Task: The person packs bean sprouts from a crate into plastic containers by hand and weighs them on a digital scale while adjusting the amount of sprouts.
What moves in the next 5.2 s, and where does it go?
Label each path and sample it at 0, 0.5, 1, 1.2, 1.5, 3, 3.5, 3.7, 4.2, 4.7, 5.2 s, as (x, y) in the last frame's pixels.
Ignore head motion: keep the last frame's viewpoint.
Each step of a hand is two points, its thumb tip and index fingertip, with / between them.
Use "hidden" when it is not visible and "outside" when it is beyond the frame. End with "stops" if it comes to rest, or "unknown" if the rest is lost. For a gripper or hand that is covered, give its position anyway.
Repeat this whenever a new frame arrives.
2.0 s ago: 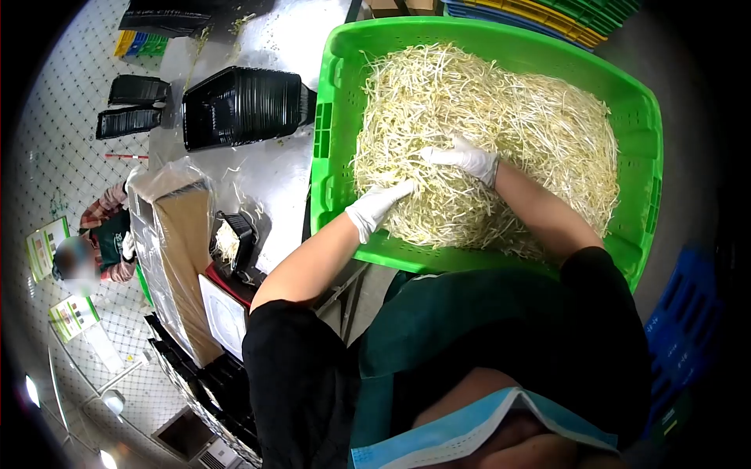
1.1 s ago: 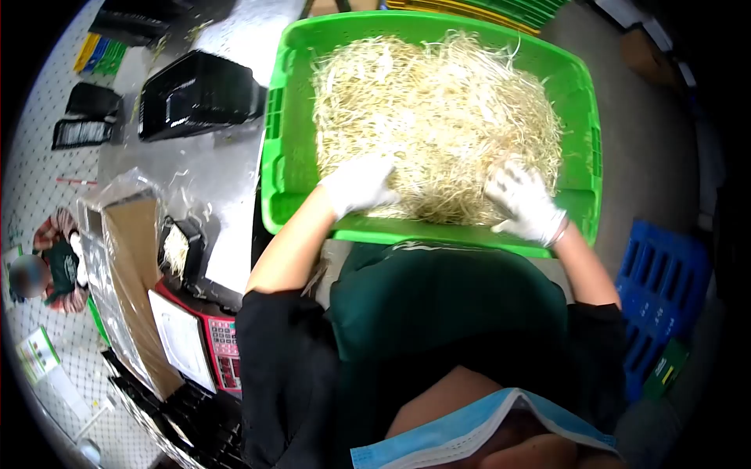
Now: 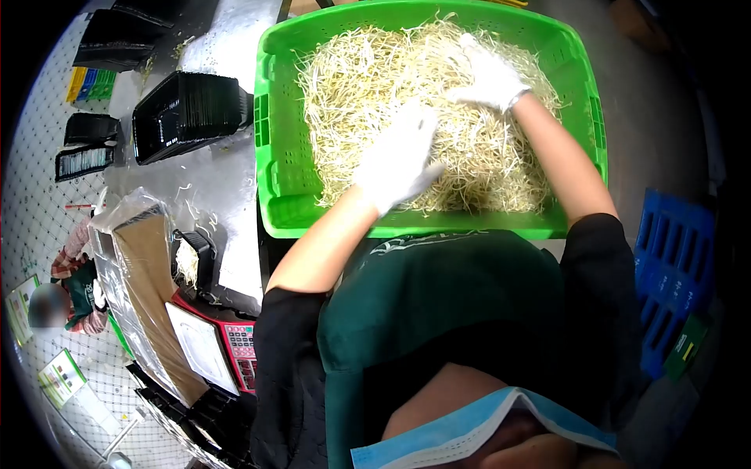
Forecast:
left hand: (443, 161)/(436, 113) (455, 193)/(470, 167) (414, 204)/(411, 189) (403, 194)/(394, 172) (406, 196)/(396, 170) (399, 165)/(422, 132) (413, 133)/(416, 104) (431, 149)/(421, 97) (448, 153)/(436, 102) (451, 153)/(438, 97) (410, 135)/(392, 86)
right hand: (454, 72)/(464, 39) (522, 62)/(531, 27) (453, 156)/(441, 97) (449, 123)/(442, 63) (445, 129)/(440, 74) (528, 121)/(516, 75) (517, 126)/(512, 81) (495, 134)/(493, 83) (501, 156)/(482, 97) (528, 144)/(522, 90) (485, 125)/(497, 70)

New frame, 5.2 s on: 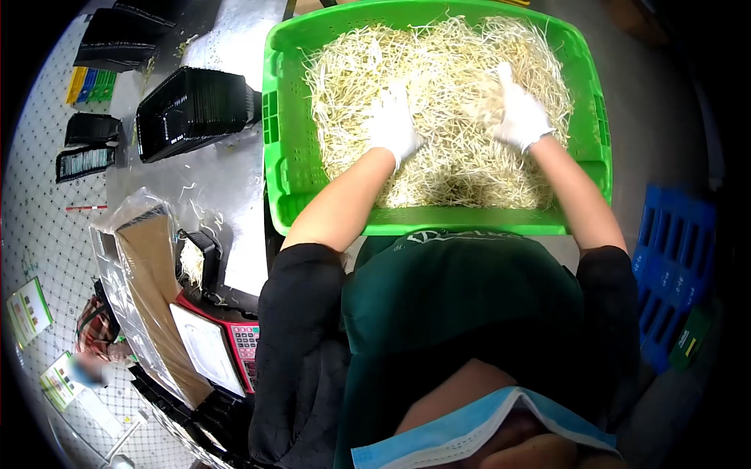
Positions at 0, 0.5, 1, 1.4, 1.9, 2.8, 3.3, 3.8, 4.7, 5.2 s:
black plastic tray: hidden hidden hidden (177, 114) (95, 153) (443, 102) (416, 126) (412, 123) (369, 109) (369, 115)
left hand: (419, 133)/(401, 84) (431, 140)/(435, 80) (345, 107)/(329, 70) (150, 145)/(149, 140) (72, 206)/(70, 202) (444, 131)/(420, 75) (429, 141)/(404, 85) (392, 124)/(358, 84) (327, 114)/(332, 115) (326, 107)/(312, 92)
right hand: (493, 123)/(504, 69) (490, 95)/(506, 54) (467, 136)/(482, 71) (496, 107)/(498, 72) (520, 131)/(528, 69) (423, 112)/(436, 70) (422, 141)/(409, 92) (511, 52)/(531, 23) (487, 110)/(478, 63) (559, 83)/(549, 52)

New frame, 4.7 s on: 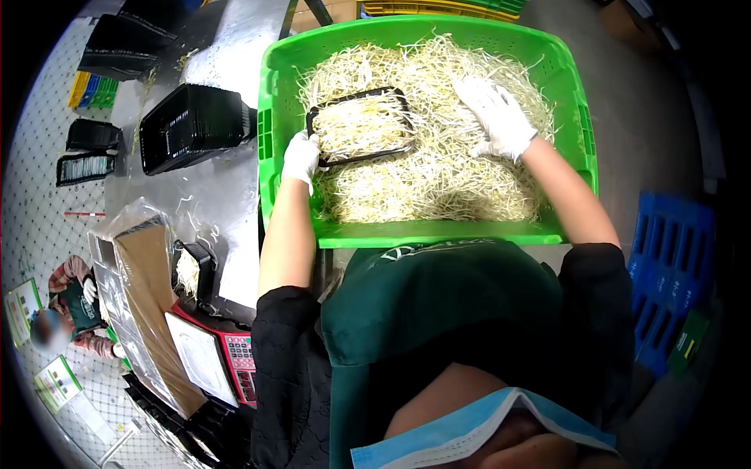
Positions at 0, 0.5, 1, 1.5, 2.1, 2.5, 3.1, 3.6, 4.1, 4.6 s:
left hand: (319, 131)/(324, 132) (316, 125)/(304, 111) (490, 176)/(489, 122) (470, 169)/(464, 116) (447, 156)/(452, 138) (444, 195)/(456, 152) (468, 157)/(477, 109) (454, 172)/(469, 149) (369, 173)/(368, 150) (324, 159)/(318, 159)
right hand: (472, 125)/(462, 79) (538, 95)/(528, 65) (493, 170)/(490, 120) (525, 153)/(510, 109) (553, 142)/(531, 112) (519, 149)/(515, 102) (504, 159)/(503, 105) (550, 150)/(545, 115) (478, 183)/(491, 114) (495, 141)/(493, 94)

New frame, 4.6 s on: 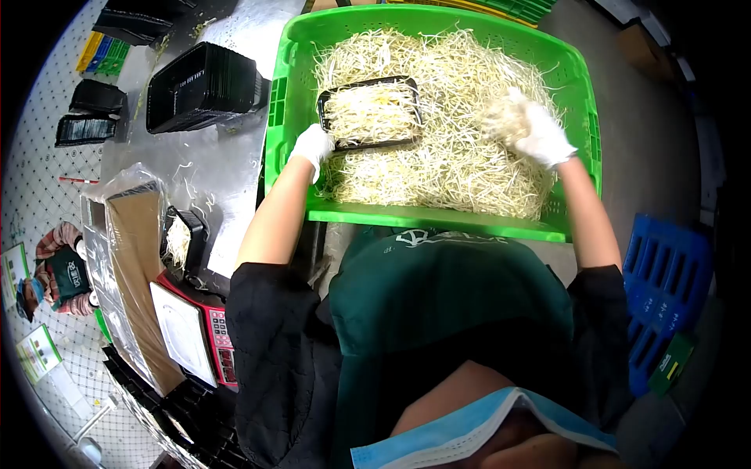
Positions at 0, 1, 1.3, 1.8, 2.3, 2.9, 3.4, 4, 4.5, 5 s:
black plastic tray: (370, 114) (233, 238) (166, 348) (165, 360) (164, 355) (162, 357) (173, 347) (174, 335) stops
left hand: (332, 136)/(326, 136) (236, 276)/(221, 247) (185, 359)/(174, 350) (164, 351)/(146, 353) (168, 352)/(155, 339) (173, 377)/(161, 371) (172, 339)/(163, 332) (173, 337)/(166, 328) (180, 344)/(174, 343) (177, 343)/(165, 341)
right hand: (507, 135)/(509, 91) (254, 207)/(194, 205) (166, 331)/(149, 333) (164, 341)/(152, 344) (152, 319)/(149, 312) (158, 258)/(145, 253) (176, 343)/(160, 340) (165, 292)/(161, 290) (167, 193)/(160, 190) (197, 230)/(183, 225)

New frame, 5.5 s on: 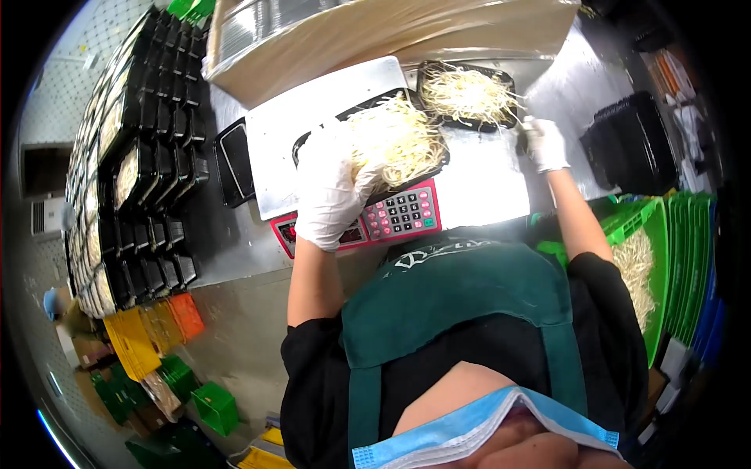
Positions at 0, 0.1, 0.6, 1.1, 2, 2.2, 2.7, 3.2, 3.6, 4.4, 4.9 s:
green plastic crate: (632, 272) (632, 272) (632, 272) (632, 272) (632, 272) (632, 272) (632, 272) (654, 296) (666, 302) (661, 286) (663, 282)
black plastic tray: (373, 147) (375, 148) (514, 123) stops
small black tray of spare sprouts: (467, 95) (467, 95) (477, 91) (570, 86) stops
red digital scale: (343, 158) (343, 158) (342, 166) (353, 158) (450, 137) (443, 141) (483, 155) stops
black tray holding a smartphone: (235, 163) (235, 163) (235, 163) (235, 163) (258, 149) (289, 136) (319, 150) (289, 149) stops
left hand: (380, 164)/(360, 136) (384, 164)/(365, 135) (261, 174)/(246, 173) (276, 166)/(272, 168) (290, 170)/(280, 165) (324, 160)/(312, 152) (361, 183)/(347, 161) (603, 256)/(609, 234) (622, 249)/(628, 240) (618, 234)/(626, 224) (631, 231)/(639, 226)
right hand: (523, 122)/(529, 120) (542, 94)/(544, 94) (495, 121)/(480, 108) (484, 147)/(479, 115) (540, 117)/(539, 109) (539, 130)/(537, 123) (635, 258)/(646, 243) (601, 360)/(623, 345) (598, 367)/(607, 361) (605, 359)/(613, 356) (610, 353)/(619, 349)

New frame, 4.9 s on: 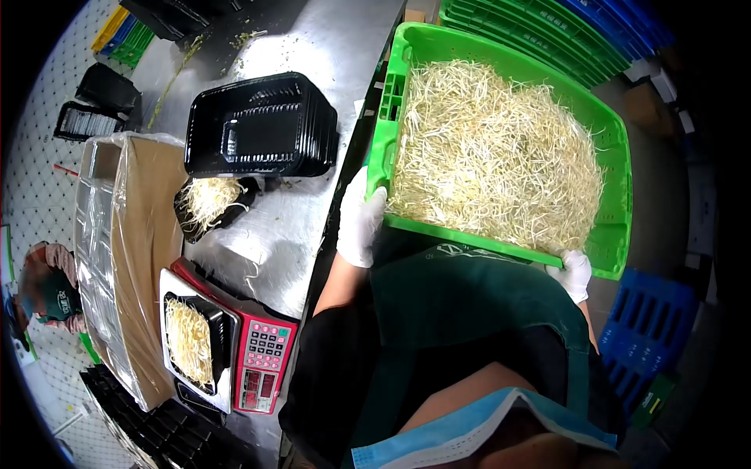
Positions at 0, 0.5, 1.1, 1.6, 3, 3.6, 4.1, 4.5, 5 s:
green plastic crate: (501, 152) (500, 139) (477, 173) (500, 203) (423, 136) (423, 136) (423, 136) (423, 136) hidden
stack of black plastic trays: (261, 127) (261, 127) (261, 127) (261, 127) (254, 132) (242, 65) stops
small black tray of spare sprouts: (215, 203) (215, 203) (215, 203) (215, 203) (215, 203) (215, 203) (226, 153) (217, 174) (217, 174)
plastic-lined cardboard box of lids: (127, 264) (127, 264) (127, 264) (127, 264) (127, 264) (127, 264) (127, 264) (130, 301) (127, 290)
left hand: (384, 192)/(390, 167) (387, 161)/(390, 143) (388, 162)/(391, 156) (367, 286)/(374, 283) (290, 316)/(292, 303) (273, 218)/(261, 207) (233, 382)/(228, 360) (207, 409)/(209, 405) (206, 401)/(207, 392)
right hand: (548, 261)/(552, 249) (547, 242)/(551, 231) (544, 242)/(553, 238) (543, 236)/(553, 230) (270, 164)/(275, 138) (235, 169)/(212, 160) (252, 130)/(246, 130) (136, 205)/(109, 202) (127, 205)/(124, 178)

